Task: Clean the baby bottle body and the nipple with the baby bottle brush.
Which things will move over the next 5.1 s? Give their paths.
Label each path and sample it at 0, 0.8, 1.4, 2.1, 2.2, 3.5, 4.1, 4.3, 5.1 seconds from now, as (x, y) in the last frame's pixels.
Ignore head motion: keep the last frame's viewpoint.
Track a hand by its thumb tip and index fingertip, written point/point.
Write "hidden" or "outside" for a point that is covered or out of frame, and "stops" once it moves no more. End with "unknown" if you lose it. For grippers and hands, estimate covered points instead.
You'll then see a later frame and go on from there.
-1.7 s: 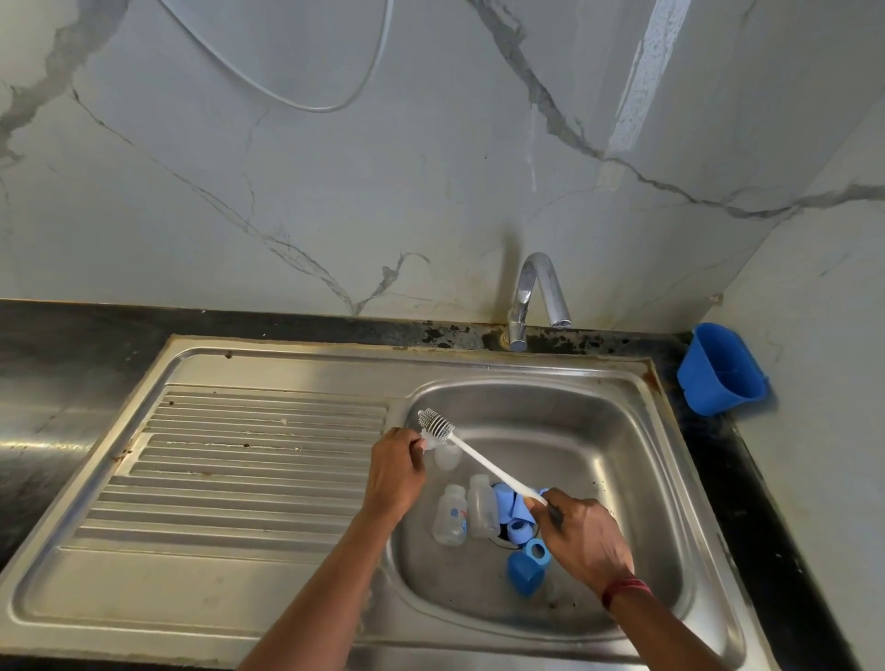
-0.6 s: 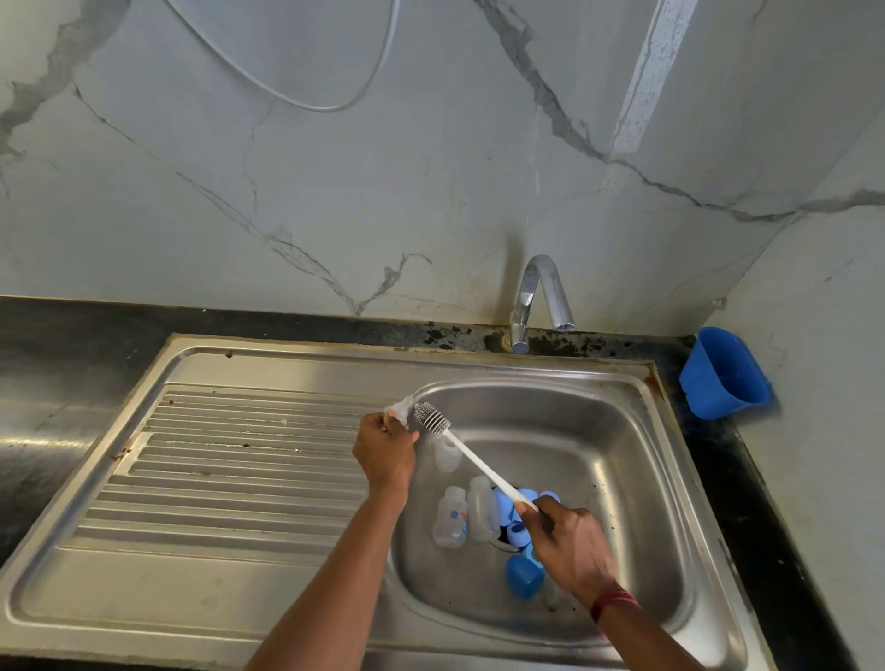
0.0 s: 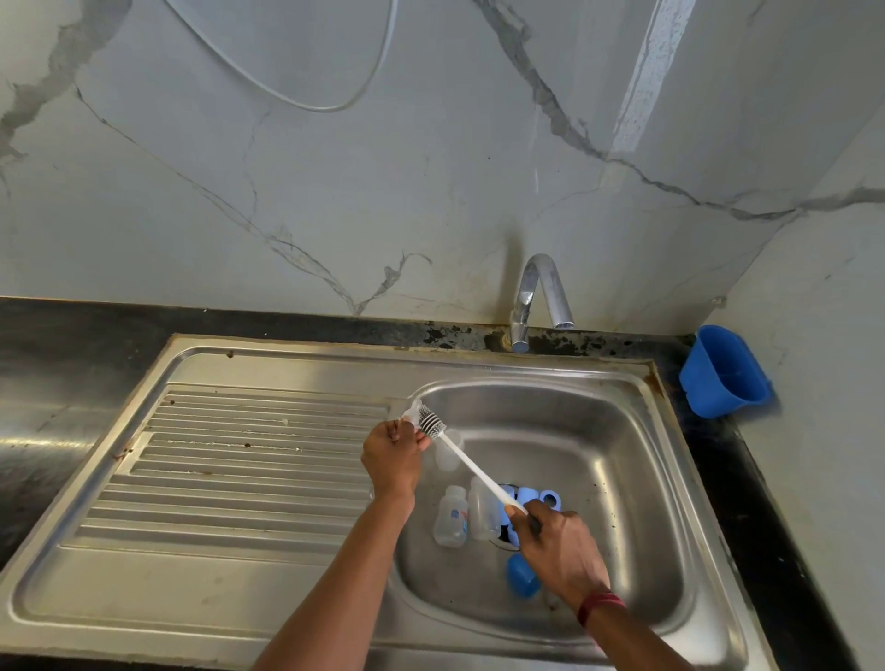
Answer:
white bottle brush: (478, 470) (476, 473) (480, 463) (486, 477) (497, 478) (541, 463) stops
clear bottle nipple: (411, 416) (410, 415) (417, 423) (426, 448) (433, 455) (495, 464) stops
left hand: (406, 424)/(414, 435) (404, 423)/(413, 428) (417, 429)/(425, 440) (422, 455)/(426, 469) (424, 464)/(428, 478) (491, 459)/(493, 473) (490, 503)/(496, 518) (506, 539)/(514, 547) (564, 576)/(567, 568)
right hand: (515, 506)/(530, 530) (512, 512)/(530, 538) (519, 513)/(534, 532) (522, 525)/(539, 547) (531, 526)/(542, 543) (563, 501)/(577, 532) (560, 499)/(579, 534) (561, 506)/(578, 542) (561, 503)/(574, 534)

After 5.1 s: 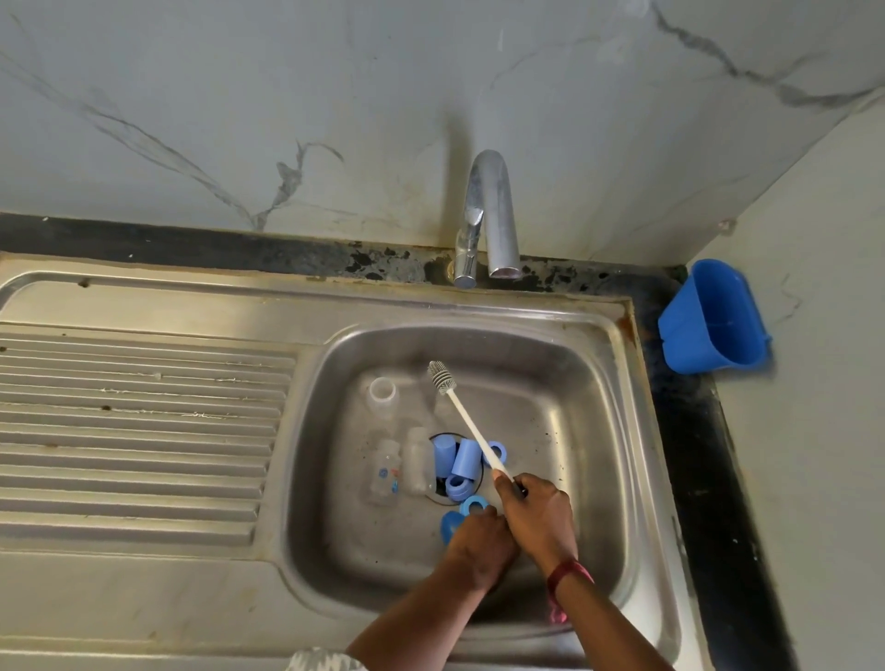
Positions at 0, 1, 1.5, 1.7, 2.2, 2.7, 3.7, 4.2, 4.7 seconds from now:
white bottle brush: (476, 432) (434, 458) (403, 465) (400, 453) (393, 445) (388, 445) (389, 457) (420, 441) (409, 448)
clear bottle nipple: hidden (323, 408) (297, 406) (290, 403) (288, 381) (286, 381) (283, 392) (289, 394) (306, 408)
left hand: (499, 539)/(504, 527) (340, 400)/(342, 403) (321, 394)/(323, 395) (314, 384)/(314, 393) (322, 374)/(328, 379) (306, 376)/(319, 378) (299, 376)/(310, 375) (304, 373)/(296, 389) (310, 403)/(305, 400)
right hand: (500, 472)/(510, 508) (470, 506)/(492, 547) (445, 531)/(473, 546) (443, 536)/(462, 530) (437, 491)/(457, 525) (429, 497)/(452, 513) (440, 488)/(443, 524) (453, 496)/(472, 531) (451, 499)/(452, 520)

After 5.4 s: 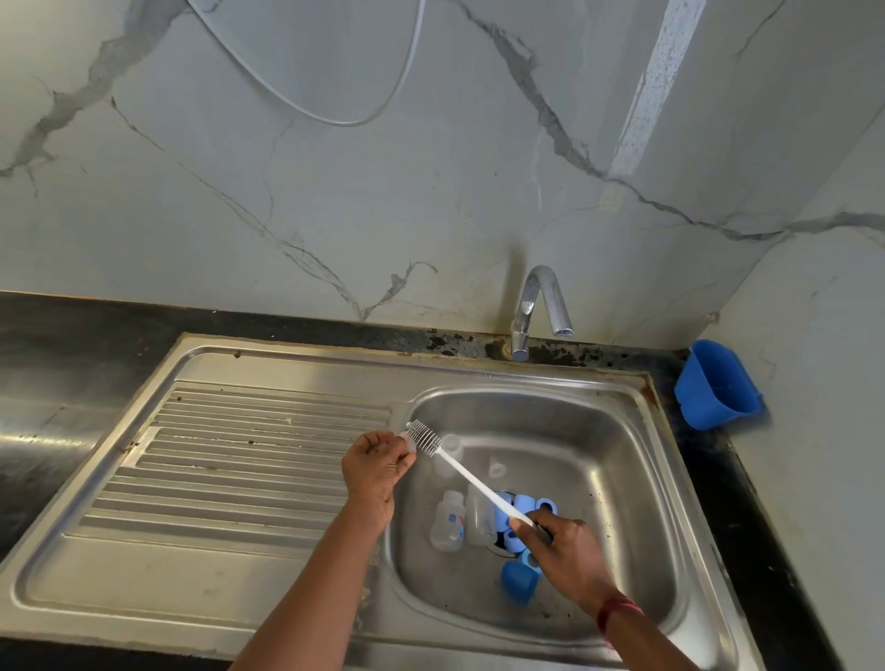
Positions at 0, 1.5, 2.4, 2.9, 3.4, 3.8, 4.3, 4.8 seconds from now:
clear bottle nipple: (408, 439) (411, 437) (416, 424) (413, 425) (418, 423) (416, 424) (426, 439) (430, 448)
left hand: (412, 445)/(395, 438) (411, 444)/(414, 441) (419, 436)/(418, 439) (418, 437)/(415, 441) (419, 436)/(418, 443) (420, 435)/(418, 440) (424, 448)/(425, 454) (427, 460)/(428, 463)
right hand: (517, 522)/(525, 544) (522, 515)/(531, 531) (515, 507)/(521, 529) (510, 511)/(520, 542) (515, 518)/(528, 536) (509, 514)/(526, 543) (519, 527)/(548, 563) (525, 539)/(544, 559)

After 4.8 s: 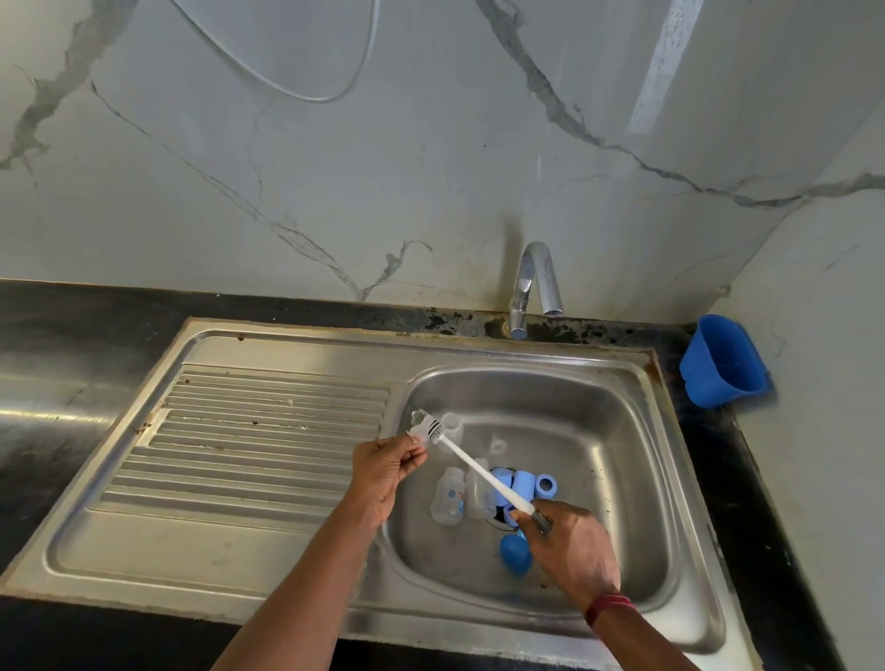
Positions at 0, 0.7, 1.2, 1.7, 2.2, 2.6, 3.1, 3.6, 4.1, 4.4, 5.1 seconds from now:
white bottle brush: (480, 469) (495, 465) (491, 474) (525, 434) (533, 432) (530, 432) (523, 446) (522, 444) (527, 441) stops
clear bottle nipple: (420, 430) (439, 434) (451, 438) (490, 462) (506, 453) (517, 447) (530, 439) stops
light blue cylindrical cap: (523, 486) (523, 486) (523, 486) (523, 486) (523, 486) (523, 486) (523, 486) (523, 486) (532, 466) stops
light blue screw ring: (512, 516) (512, 516) (512, 516) (512, 516) (512, 516) (512, 516) (512, 516) (512, 516) (544, 510) (535, 506) (535, 506)
left hand: (420, 441)/(421, 444) (436, 440)/(437, 446) (442, 449)/(444, 455) (488, 471)/(484, 474) (513, 460)/(516, 465) (507, 456)/(511, 451) (504, 513)/(511, 517) (504, 504)/(504, 506) (534, 509)/(547, 500) (522, 511)/(531, 511) (566, 500)/(576, 508)
right hand: (516, 518)/(534, 537) (529, 511)/(554, 535) (524, 539)/(541, 536) (551, 477)/(572, 504) (552, 473)/(574, 498) (551, 469)/(566, 493) (542, 482)/(555, 507) (542, 479)/(558, 503) (548, 477)/(557, 494) (558, 473)/(569, 492) (554, 473)/(563, 491)

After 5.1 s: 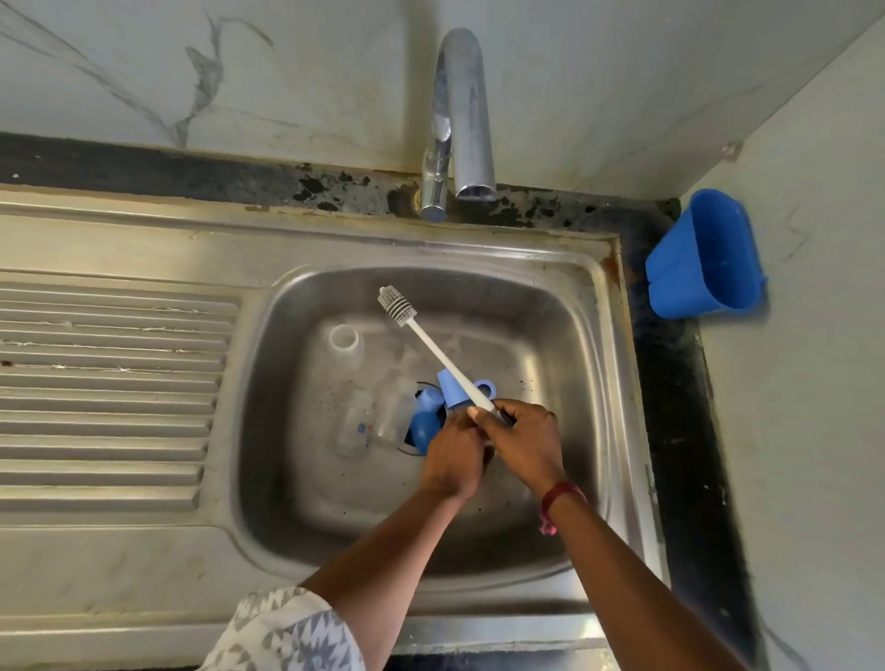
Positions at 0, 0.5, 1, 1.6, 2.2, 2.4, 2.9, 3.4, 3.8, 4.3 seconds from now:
white bottle brush: (445, 360) (435, 370) (388, 411) (376, 419) (365, 394) (357, 399) (354, 418) (353, 413) (353, 405) (347, 419)
clear bottle nipple: hidden (408, 407) (274, 365) (266, 344) (230, 332) (235, 328) (254, 352) (247, 353) (239, 355) (238, 356)
left hand: (488, 430)/(499, 439) (414, 406)/(411, 413) (274, 354)/(280, 360) (261, 340)/(274, 337) (239, 327)/(245, 331) (242, 324)/(250, 332) (258, 347)/(272, 345) (250, 348)/(263, 341) (239, 348)/(254, 343) (238, 346)/(253, 341)
right hand: (474, 406)/(485, 426) (471, 422)/(486, 447) (438, 458)/(460, 496) (428, 478)/(440, 480) (420, 465)/(434, 462) (422, 462)/(437, 447) (405, 477)/(414, 477) (407, 462)/(424, 491) (408, 463)/(426, 462) (411, 447)/(403, 488)

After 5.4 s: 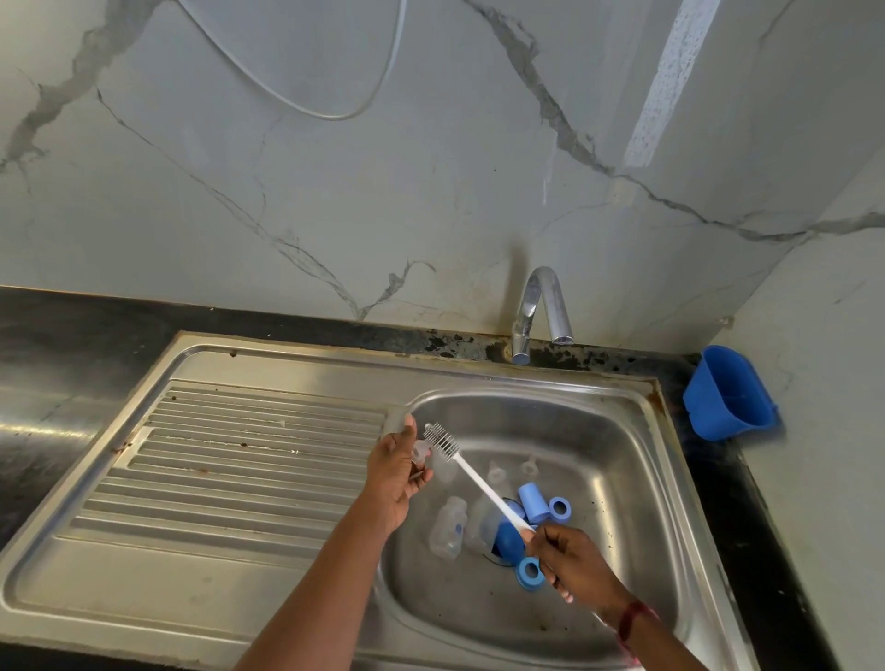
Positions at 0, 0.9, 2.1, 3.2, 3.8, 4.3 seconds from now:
clear bottle nipple: (420, 448) (421, 438) (428, 449) (425, 426) (423, 427) (419, 434)
left hand: (415, 420)/(419, 437) (417, 439)/(426, 446) (428, 468)/(424, 479) (423, 432)/(428, 438) (422, 435)/(422, 439) (416, 438)/(419, 445)
right hand: (526, 537)/(540, 564) (524, 530)/(533, 548) (515, 532)/(525, 556) (514, 521)/(524, 550) (513, 528)/(527, 555) (523, 529)/(539, 546)

